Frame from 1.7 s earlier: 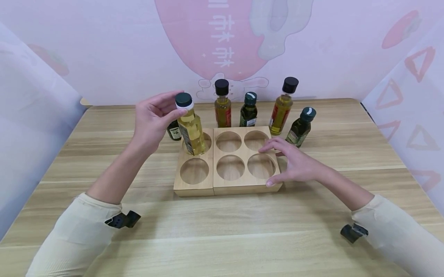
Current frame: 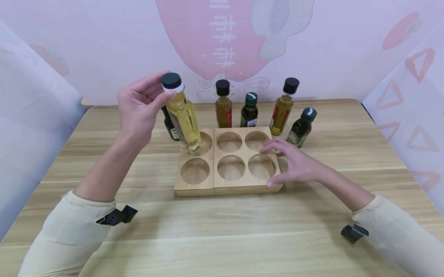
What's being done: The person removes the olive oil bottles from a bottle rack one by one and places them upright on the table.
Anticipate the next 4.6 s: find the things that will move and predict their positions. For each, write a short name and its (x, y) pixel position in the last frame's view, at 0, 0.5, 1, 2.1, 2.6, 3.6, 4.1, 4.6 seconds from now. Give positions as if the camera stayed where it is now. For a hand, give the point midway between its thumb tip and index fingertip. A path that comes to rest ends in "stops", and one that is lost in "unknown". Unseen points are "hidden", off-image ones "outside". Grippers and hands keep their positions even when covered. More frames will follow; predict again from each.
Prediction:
light yellow oil bottle with dark green cap: (183, 117) (178, 115) (167, 116) (146, 115) (141, 114) (138, 114) stops
left hand: (166, 84) (159, 82) (145, 84) (123, 83) (118, 84) (116, 87) stops

